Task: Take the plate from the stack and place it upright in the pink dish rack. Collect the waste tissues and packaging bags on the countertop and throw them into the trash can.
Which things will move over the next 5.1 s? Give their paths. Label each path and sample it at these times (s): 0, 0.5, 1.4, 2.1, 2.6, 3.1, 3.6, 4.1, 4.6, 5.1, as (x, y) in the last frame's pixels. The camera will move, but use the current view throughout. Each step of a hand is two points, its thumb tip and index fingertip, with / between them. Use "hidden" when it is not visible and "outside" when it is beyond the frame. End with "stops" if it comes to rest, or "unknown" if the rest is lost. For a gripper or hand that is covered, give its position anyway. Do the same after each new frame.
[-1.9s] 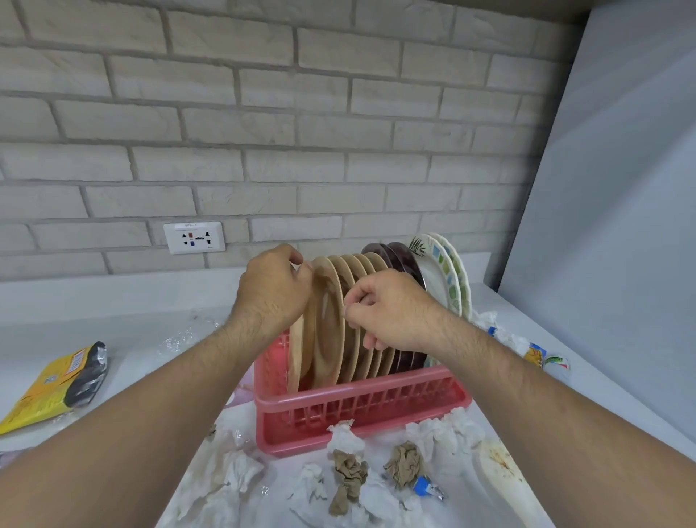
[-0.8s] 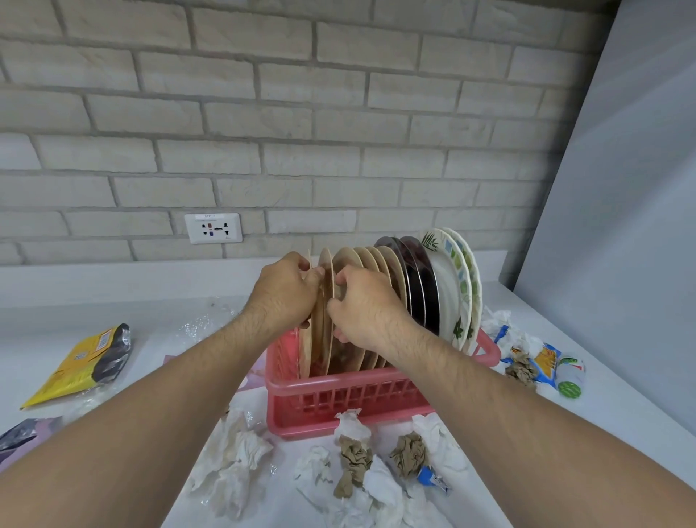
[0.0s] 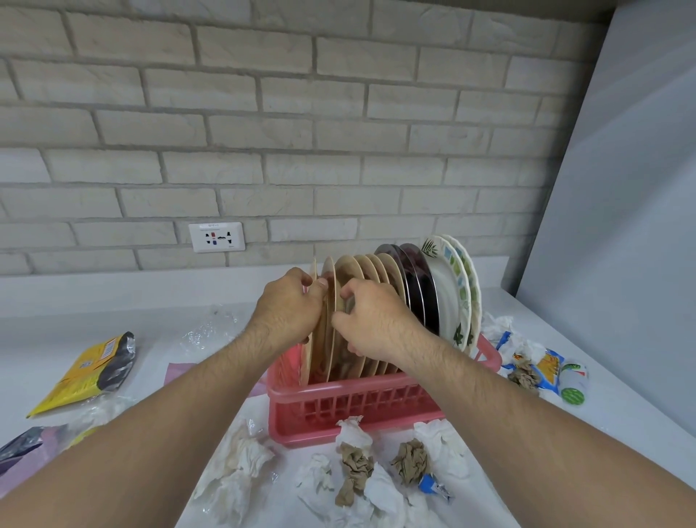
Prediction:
tan plate: (308, 342) (330, 344) stops
tan plate: (327, 319) (319, 306) stops
crumpled white tissue: hidden hidden (500, 328) (500, 328) (491, 321) (530, 306) (544, 309) (545, 324) (555, 339) (574, 323)
crumpled white tissue: hidden hidden hidden (530, 351) (530, 351) (530, 351) (530, 351) (530, 351) (544, 346) hidden
left hand: (322, 274)/(314, 283) (384, 277)/(388, 283) (541, 387)/(534, 392) (529, 296)/(524, 300) (492, 302)/(485, 299) (509, 325)/(490, 325) (485, 277)/(494, 283) (508, 300)/(517, 295) (521, 307)/(522, 310) (540, 345)/(515, 334)
right hand: (337, 312)/(338, 293) (399, 304)/(394, 310) (570, 401)/(561, 398) (559, 321)/(553, 319) (504, 324)/(500, 321) (545, 302)/(541, 303) (554, 293)/(560, 306) (557, 328)/(532, 323) (552, 357)/(559, 346) (580, 328)/(576, 325)

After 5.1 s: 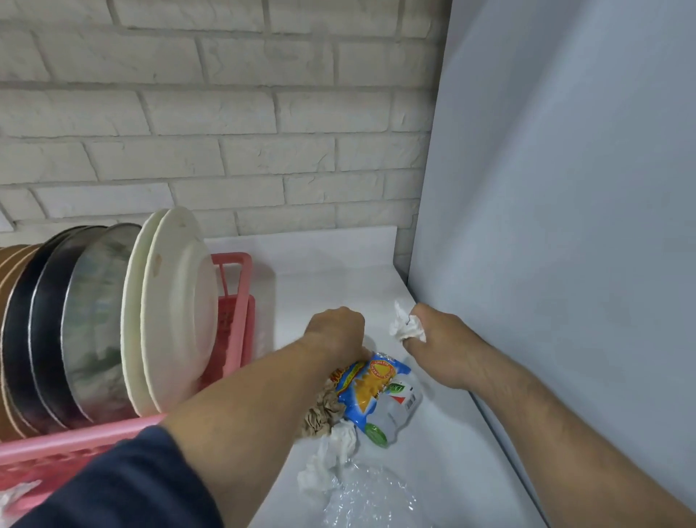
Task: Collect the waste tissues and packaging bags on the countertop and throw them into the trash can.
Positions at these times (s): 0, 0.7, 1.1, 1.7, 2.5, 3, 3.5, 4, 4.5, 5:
crumpled white tissue: (407, 324) (424, 335) (419, 340) (324, 448) outside outside outside outside stops
blue snack bag: (368, 385) (352, 379) (332, 371) stops
left hand: (373, 351)/(350, 334) (339, 316)/(329, 323) (311, 302)/(321, 293) (209, 405)/(210, 424) outside outside outside outside outside unknown
right hand: (406, 334)/(407, 327) (414, 337)/(419, 347) (417, 348)/(397, 334) (304, 429)/(287, 451) outside outside outside outside outside unknown

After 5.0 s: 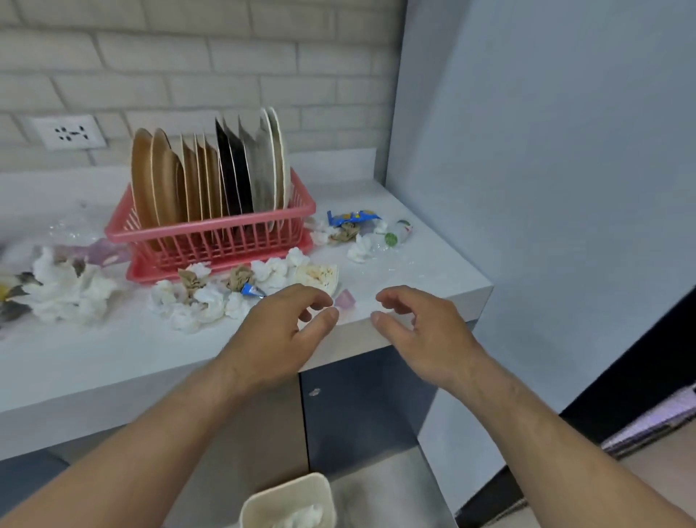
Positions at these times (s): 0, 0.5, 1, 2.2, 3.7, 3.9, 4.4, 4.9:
blue snack bag: (352, 218) (352, 218) (352, 218) (352, 218) (356, 218) (335, 209) (368, 181) (344, 203)
small bottle with green cap: (397, 233) (397, 233) (397, 233) (397, 233) (397, 228) (402, 220) (389, 207) (351, 222)
crumpled brown paper: (346, 232) (346, 232) (346, 232) (346, 232) (346, 232) (346, 232) (346, 232) (363, 222)
small white tissue scrap: (381, 226) (381, 226) (381, 226) (404, 190) hidden hidden hidden hidden
left hand: (335, 309)/(336, 308) (324, 244)/(326, 243) (347, 221)/(348, 220) (367, 196)/(366, 195) (362, 220)/(345, 208) (365, 198)/(357, 184) (356, 188)/(363, 179) (340, 210)/(346, 203)
right hand: (374, 310)/(373, 293) (378, 255)/(378, 250) (389, 226)/(389, 228) (407, 190)/(399, 189) (398, 232)/(403, 226) (402, 227)/(402, 219) (389, 219)/(387, 212) (350, 232)/(353, 228)

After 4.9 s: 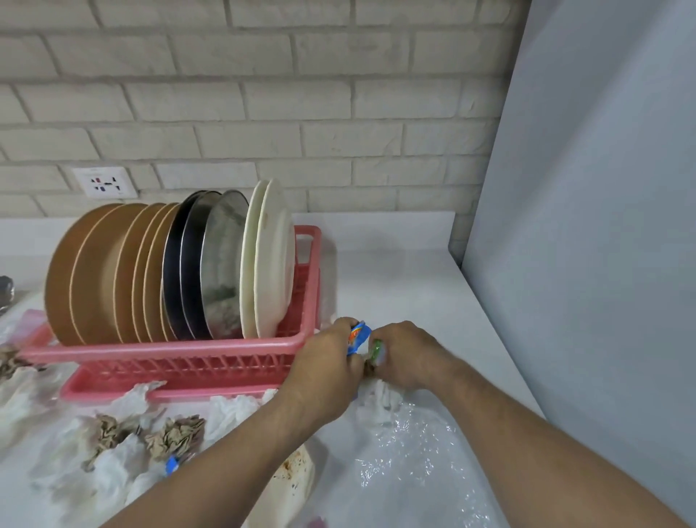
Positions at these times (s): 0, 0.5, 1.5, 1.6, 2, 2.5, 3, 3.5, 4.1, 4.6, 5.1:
blue snack bag: (358, 337) (394, 336) (392, 271) (402, 263) (371, 304) outside outside outside outside outside outside
small bottle with green cap: (376, 352) (456, 322) (472, 319) (469, 315) (402, 375) hidden hidden outside outside outside outside
crumpled brown paper: (405, 355) (428, 343) (438, 339) (435, 335) (387, 371) outside outside outside outside outside hidden
left hand: (349, 350)/(362, 337) (373, 347)/(380, 336) (377, 282)/(381, 278) (382, 278)/(391, 270) (359, 314)/(365, 308) outside outside outside outside outside outside
right hand: (372, 365)/(378, 362) (442, 341)/(445, 336) (453, 335)/(460, 334) (452, 333)/(457, 331) (416, 367)/(419, 366) outside outside outside outside outside outside

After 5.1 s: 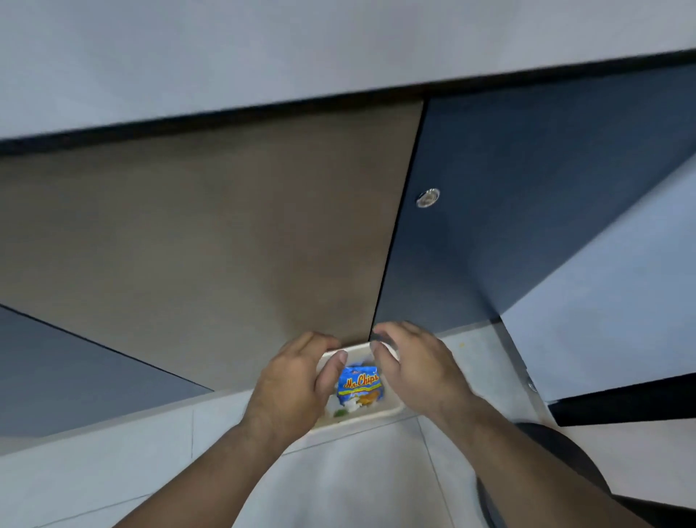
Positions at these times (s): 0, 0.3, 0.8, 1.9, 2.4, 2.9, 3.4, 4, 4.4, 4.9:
left hand: (341, 353)/(338, 350) (404, 239)/(385, 240) unknown
right hand: (376, 339)/(373, 326) (470, 215)/(456, 191) unknown

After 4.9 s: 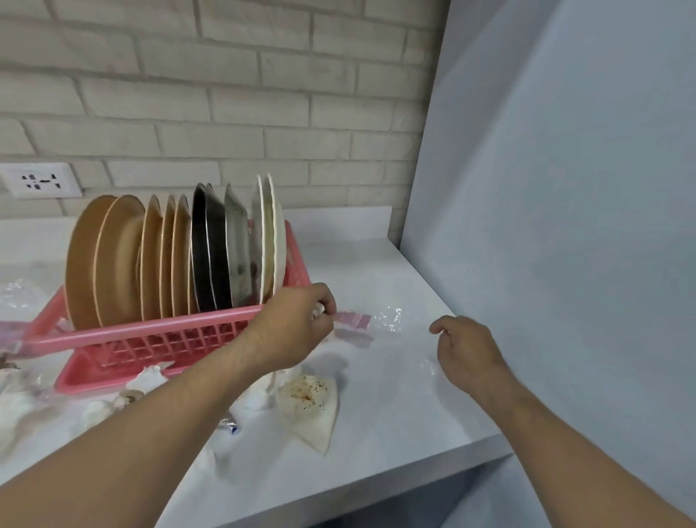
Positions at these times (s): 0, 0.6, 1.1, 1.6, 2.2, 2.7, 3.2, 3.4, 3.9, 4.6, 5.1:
crumpled white tissue: (318, 310) hidden hidden outside outside outside hidden hidden hidden hidden hidden
clear plastic bag with pink strip: (389, 321) (412, 440) outside outside outside outside outside outside outside hidden hidden
stained folded napkin: (309, 407) (309, 407) (309, 407) (309, 407) (309, 407) (309, 407) (309, 407) (309, 407) (309, 407) (309, 407) (326, 392)
left hand: (325, 314)/(333, 315) (265, 407)/(282, 403) outside outside outside outside outside outside outside (242, 408)/(246, 414) (296, 355)/(298, 354)
right hand: (443, 331)/(431, 332) (432, 434)/(393, 432) outside outside outside outside outside outside outside (288, 421)/(298, 410) (325, 405)/(326, 372)

